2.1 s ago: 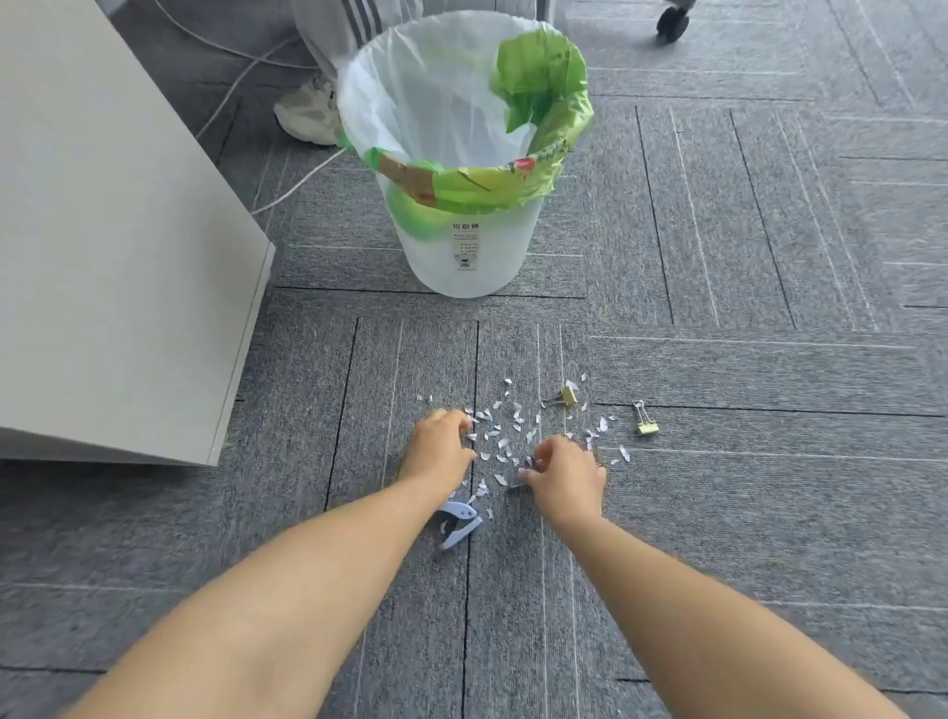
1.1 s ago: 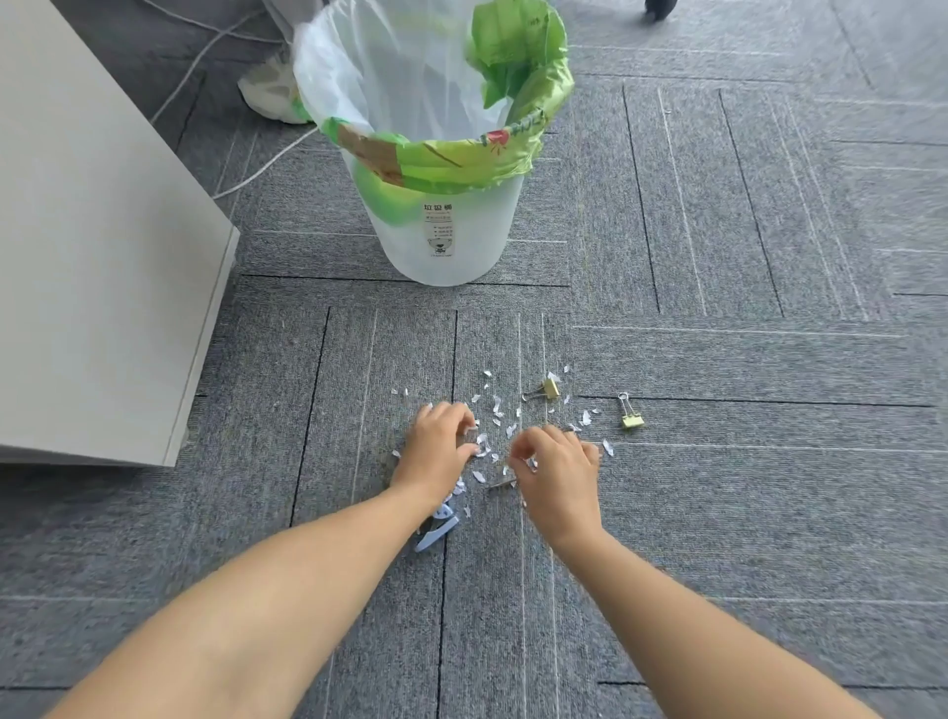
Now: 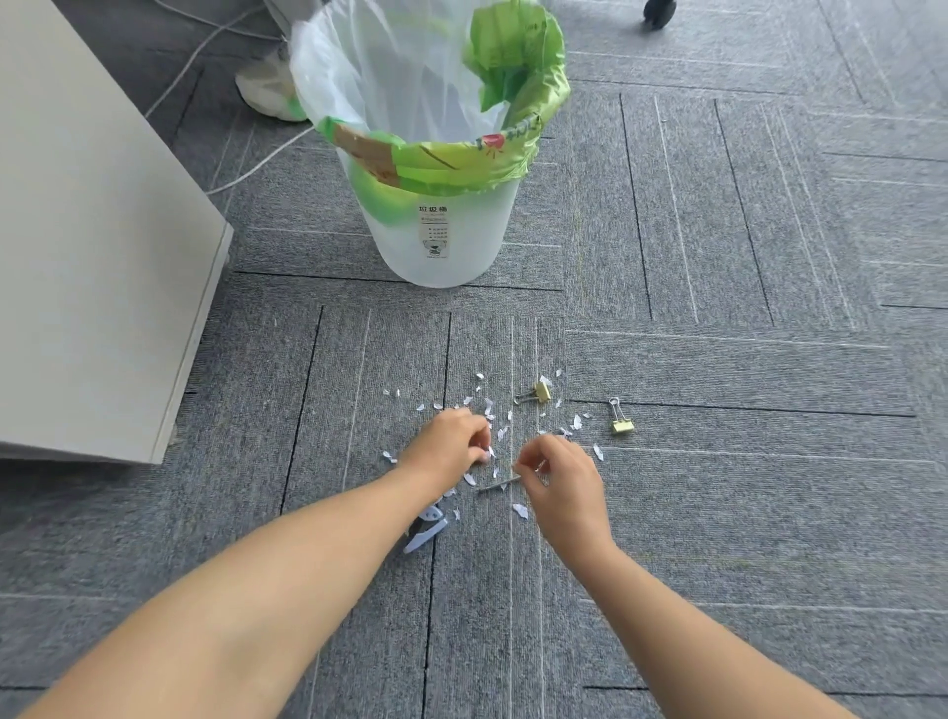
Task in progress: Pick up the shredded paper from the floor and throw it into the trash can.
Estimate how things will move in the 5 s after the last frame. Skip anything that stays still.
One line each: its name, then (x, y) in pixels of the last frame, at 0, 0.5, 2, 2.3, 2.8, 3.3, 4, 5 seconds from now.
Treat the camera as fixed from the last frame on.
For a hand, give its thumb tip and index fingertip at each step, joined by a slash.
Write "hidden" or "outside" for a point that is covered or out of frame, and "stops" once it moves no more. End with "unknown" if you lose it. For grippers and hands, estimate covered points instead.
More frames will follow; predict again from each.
shredded white paper scraps: (499, 448) (499, 425) (462, 426) (462, 426) (462, 426) (465, 415) (469, 431) (486, 363)
left hand: (490, 449)/(484, 444) (486, 410)/(484, 412) (391, 139)/(413, 6) (426, 284)/(428, 247) (437, 420)/(442, 387) (454, 408)/(450, 396) (461, 412)/(461, 389) (461, 355)/(462, 361)
right hand: (514, 468)/(523, 469) (526, 435)/(531, 434) (475, 167)/(463, 93) (484, 316)/(473, 291) (484, 428)/(483, 395) (485, 431)/(483, 415) (481, 457)/(484, 443) (504, 323)/(510, 319)

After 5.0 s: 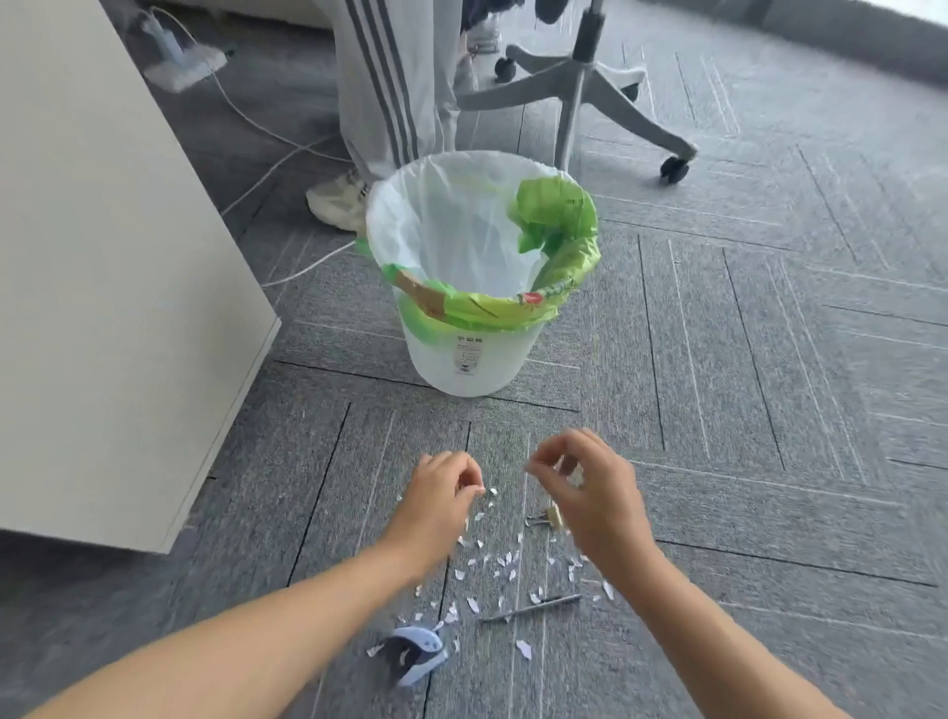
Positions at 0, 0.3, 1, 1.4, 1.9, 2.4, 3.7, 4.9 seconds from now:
shredded white paper scraps: (504, 486) (485, 240) (485, 561) (485, 561) (485, 561) (485, 561) (486, 549) (493, 232)
left hand: (481, 479)/(482, 487) (466, 242)/(466, 243) (446, 494)/(451, 465) (448, 533)/(461, 498) (479, 505)/(497, 464) (461, 534)/(485, 510) (483, 528)/(482, 526) (476, 238)/(474, 236)
right hand: (529, 462)/(535, 461) (520, 238)/(521, 236) (502, 532)/(497, 509) (516, 556)/(522, 522) (516, 562)/(521, 526) (523, 578)/(516, 543) (499, 555)/(499, 551) (513, 232)/(516, 229)

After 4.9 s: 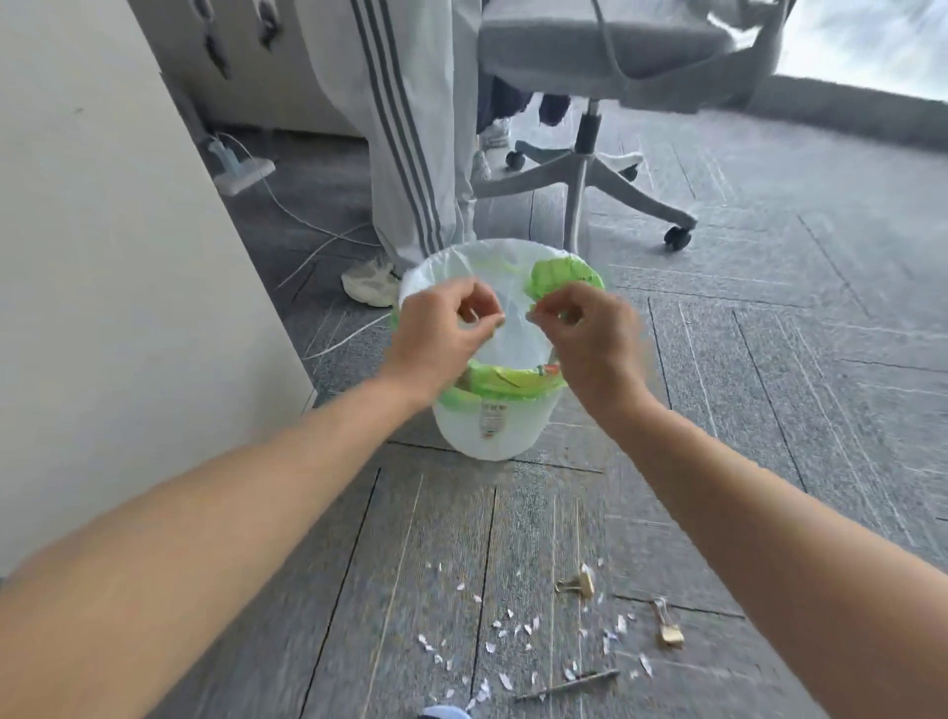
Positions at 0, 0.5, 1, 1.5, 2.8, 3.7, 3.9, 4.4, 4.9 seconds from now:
shredded white paper scraps: (512, 316) (496, 329) (490, 645) (436, 566) (438, 345) (459, 659) (459, 659) (459, 659) (444, 648)
left hand: (498, 321)/(496, 319) (489, 322)/(484, 316) (426, 554)/(430, 544) (435, 565)/(426, 557) (444, 335)/(444, 335) (452, 542)/(454, 520) (417, 644)/(419, 630) (429, 639)/(427, 630) (430, 634)/(425, 635)
right hand: (530, 314)/(533, 312) (517, 324)/(519, 324) (488, 574)/(485, 563) (443, 562)/(441, 547) (509, 321)/(527, 300) (494, 591)/(487, 575) (479, 648)/(477, 636) (486, 645)/(489, 632) (487, 637)/(490, 638)

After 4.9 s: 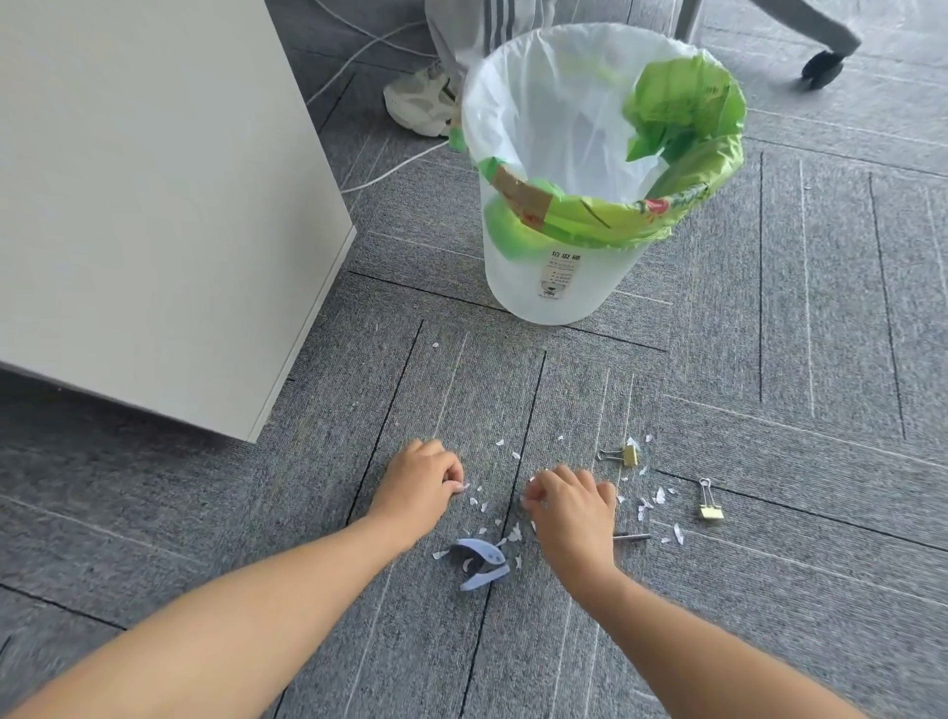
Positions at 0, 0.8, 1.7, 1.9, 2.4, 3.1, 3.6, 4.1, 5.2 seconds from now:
shredded white paper scraps: (496, 497) (502, 513) (510, 521) (509, 521) (508, 522) (522, 527) (520, 526) (518, 532) (598, 125)
left hand: (468, 480)/(463, 480) (482, 500)/(481, 491) (496, 510)/(491, 494) (496, 511)/(489, 496) (496, 510)/(486, 505) (508, 523)/(503, 506) (509, 523)/(501, 513) (504, 522)/(499, 519) (570, 118)/(556, 110)
right hand: (524, 490)/(526, 491) (511, 536)/(522, 530) (507, 527)/(517, 521) (509, 528)/(518, 523) (522, 517)/(529, 514) (533, 530)/(544, 520) (530, 525)/(533, 515) (545, 523)/(534, 515) (626, 141)/(638, 134)

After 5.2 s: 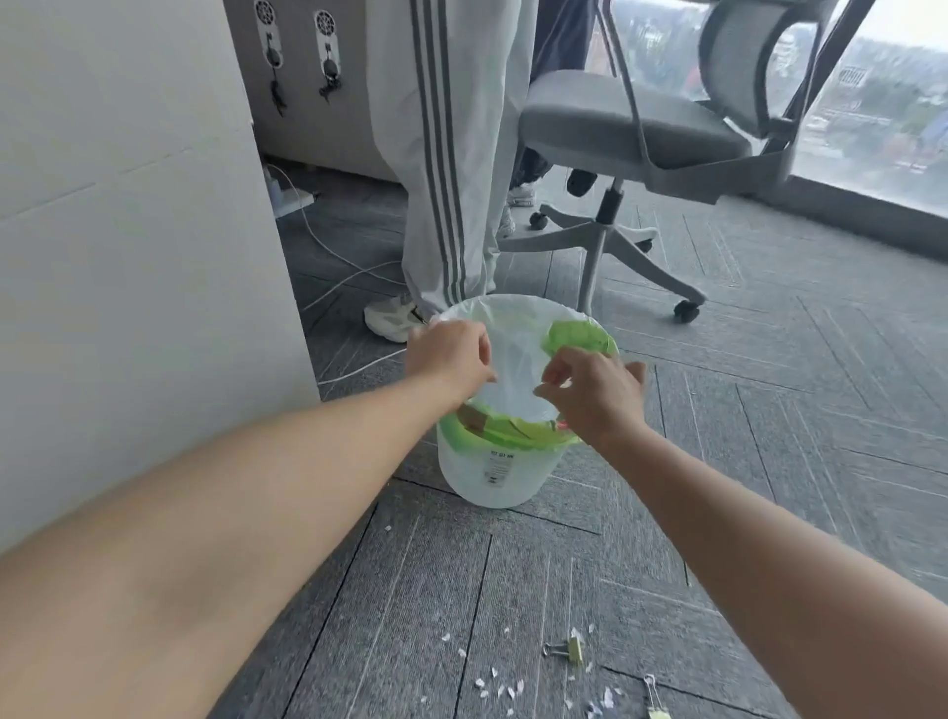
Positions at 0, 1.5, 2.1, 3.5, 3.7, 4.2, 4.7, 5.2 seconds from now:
shredded white paper scraps: (512, 383) (391, 527) (396, 507) (493, 686) (493, 686) (487, 670) (497, 694) (500, 694)
left hand: (498, 364)/(489, 359) (393, 527)/(389, 524) (399, 504)/(396, 511) (465, 641)/(465, 629) (467, 641)/(462, 627) (471, 645)/(467, 641) (491, 672)/(487, 674) (494, 678)/(489, 663)
right hand: (537, 382)/(546, 378) (447, 622)/(444, 619) (473, 594)/(459, 592) (509, 624)/(503, 614) (504, 628)/(504, 611) (502, 622)/(504, 617) (511, 688)/(513, 686) (509, 697)/(523, 678)

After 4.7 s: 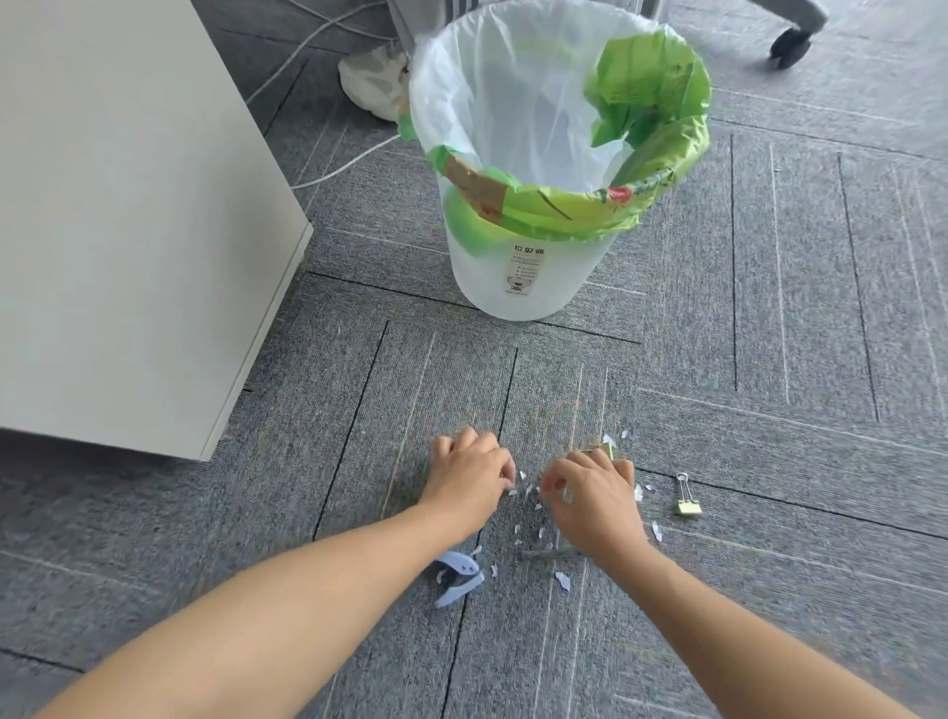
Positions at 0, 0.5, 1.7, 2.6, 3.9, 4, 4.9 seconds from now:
shredded white paper scraps: (526, 492) (529, 492) (527, 499) (531, 493) (528, 497) (528, 497) (535, 292)
left hand: (520, 475)/(515, 476) (522, 480)/(517, 467) (521, 484)/(517, 476) (529, 468)/(528, 464) (530, 484)/(528, 473) (529, 486)/(526, 475) (507, 297)/(510, 295)
right hand: (540, 487)/(541, 485) (538, 494)/(552, 478) (539, 506)/(543, 500) (535, 497)/(540, 495) (556, 500)/(555, 500) (558, 499)/(558, 497) (577, 302)/(582, 302)

